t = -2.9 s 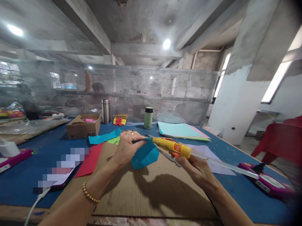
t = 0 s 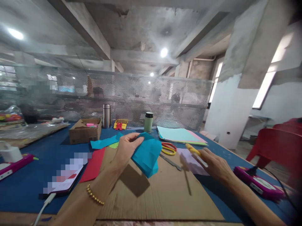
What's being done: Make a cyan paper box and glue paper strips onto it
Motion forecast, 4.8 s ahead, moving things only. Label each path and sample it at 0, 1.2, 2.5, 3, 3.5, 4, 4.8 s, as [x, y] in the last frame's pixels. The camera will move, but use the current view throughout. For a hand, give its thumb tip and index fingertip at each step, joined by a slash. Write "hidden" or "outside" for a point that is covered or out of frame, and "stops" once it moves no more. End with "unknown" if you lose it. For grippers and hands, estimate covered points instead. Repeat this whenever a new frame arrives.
cyan paper box: [147, 154] [152, 138] [144, 169] [150, 155] [151, 168] [149, 179] [148, 179]
yellow hot glue gun: [195, 152] [202, 164] stops
left hand: [145, 138]/[145, 138] [155, 149]/[152, 139] [148, 146]/[145, 154] [146, 137]/[146, 139] [145, 158]/[139, 159] [140, 170]/[139, 162] [144, 163]/[139, 173]
right hand: [195, 155]/[197, 158] [152, 140]/[159, 146] [150, 148]/[152, 154] [156, 142]/[156, 147] [150, 157]/[157, 163] [158, 171]/[156, 170] [158, 174]/[150, 175]

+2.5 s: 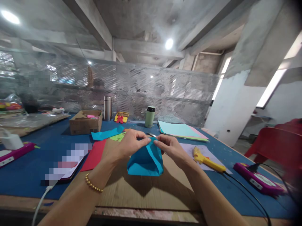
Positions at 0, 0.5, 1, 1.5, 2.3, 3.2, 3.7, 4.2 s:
cyan paper box: [146, 161] [152, 148] [152, 161] [149, 171] [149, 171] [149, 175] [150, 173] [150, 173]
yellow hot glue gun: [205, 159] [205, 159] [205, 159] [205, 159] [205, 159] [204, 159] [200, 153] [162, 150]
left hand: [151, 139]/[147, 146] [149, 130]/[149, 132] [146, 151]/[141, 152] [141, 162]/[140, 154] [146, 155]/[140, 165] [139, 163]/[136, 166] [137, 161]/[134, 161] [138, 161]/[134, 161]
right hand: [153, 141]/[154, 147] [159, 135]/[159, 140] [152, 150]/[159, 156] [159, 164]/[157, 163] [159, 166]/[151, 167] [207, 163]/[208, 165] [202, 156]/[204, 158] [166, 151]/[170, 163]

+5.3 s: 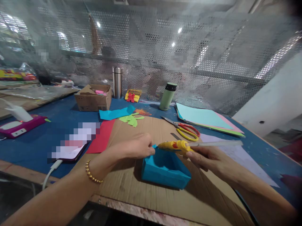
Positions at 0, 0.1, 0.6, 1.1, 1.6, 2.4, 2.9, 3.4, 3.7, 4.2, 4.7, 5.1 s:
yellow hot glue gun: [178, 147] [179, 148] [178, 147] [182, 145] [207, 143] [203, 144] [195, 148] [183, 149] stops
left hand: [149, 152]/[143, 150] [149, 152]/[143, 150] [148, 152]/[145, 152] [149, 151]/[145, 152] [153, 147]/[151, 153] [159, 153]/[157, 152] [157, 152]/[153, 151] stops
right hand: [184, 152]/[181, 160] [185, 152]/[181, 160] [184, 151]/[181, 159] [188, 151]/[186, 160] [213, 149]/[204, 160] [210, 149]/[198, 158] [203, 155]/[197, 165] [189, 156]/[182, 156] [189, 155]/[183, 157] [189, 157]/[184, 160] [189, 156]/[189, 165] [190, 155]/[190, 165]

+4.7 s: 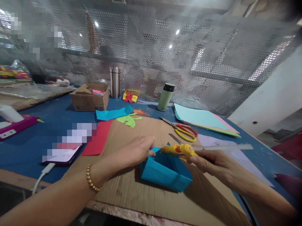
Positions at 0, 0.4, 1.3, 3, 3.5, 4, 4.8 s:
yellow hot glue gun: [182, 151] [182, 151] hidden [193, 152] [236, 171] [242, 177] [242, 177]

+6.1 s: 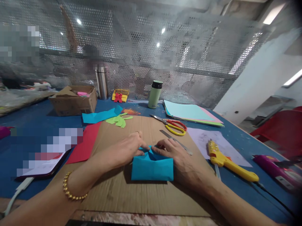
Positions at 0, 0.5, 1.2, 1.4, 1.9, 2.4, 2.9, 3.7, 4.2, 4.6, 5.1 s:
cyan paper box: [152, 165] [151, 165] [152, 165] [152, 165] [153, 165] [153, 166] [155, 151] [156, 157] [156, 157] [156, 156] [155, 155]
right hand: [159, 161]/[151, 155] [157, 159]/[145, 151] [158, 157]/[148, 151] [165, 150]/[154, 145] [163, 147]/[159, 149] [157, 155]/[157, 151] [163, 139]/[169, 141] [161, 144]/[162, 146] [166, 139]/[163, 145] [166, 140]/[162, 145] [167, 140]/[162, 143]

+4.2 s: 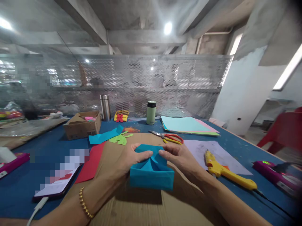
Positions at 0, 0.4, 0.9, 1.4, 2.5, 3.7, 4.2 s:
cyan paper box: [151, 168] [152, 168] [151, 167] [151, 168] [157, 161] [157, 163] [158, 164]
left hand: [158, 152]/[152, 153] [155, 152]/[150, 151] [155, 151]/[150, 150] [151, 153]/[148, 151] unknown
right hand: [157, 150]/[157, 157] [158, 152]/[157, 158] [159, 152]/[157, 155] [158, 153]/[154, 152] [162, 147]/[158, 142] [162, 149]/[158, 144] [163, 149]/[162, 149]

